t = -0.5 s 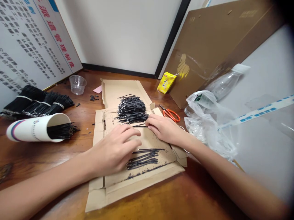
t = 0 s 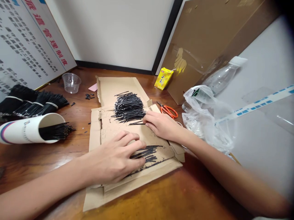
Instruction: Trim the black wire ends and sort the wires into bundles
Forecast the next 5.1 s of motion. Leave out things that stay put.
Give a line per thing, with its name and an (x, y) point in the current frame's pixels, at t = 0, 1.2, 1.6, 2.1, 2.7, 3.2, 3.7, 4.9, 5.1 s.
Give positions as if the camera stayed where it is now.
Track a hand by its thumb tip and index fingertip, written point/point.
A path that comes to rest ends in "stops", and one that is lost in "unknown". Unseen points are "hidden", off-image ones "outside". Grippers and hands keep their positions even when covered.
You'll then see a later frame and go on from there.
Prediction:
left hand: (138, 163)/(144, 163) (142, 168)/(142, 161) (141, 168)/(143, 160) (141, 167)/(144, 159) (141, 164)/(145, 157) (130, 137)/(132, 140) stops

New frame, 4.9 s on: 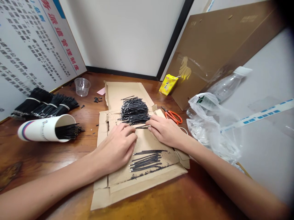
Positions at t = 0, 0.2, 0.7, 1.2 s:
small bunch of short black wires: (142, 127) (142, 128) (144, 152) hidden
left hand: (135, 140)/(137, 144) (134, 138)/(136, 143) (125, 130)/(128, 134) (125, 132)/(128, 138)
right hand: (150, 127)/(147, 128) (148, 128)/(146, 128) (146, 150)/(148, 154) (141, 124)/(140, 127)

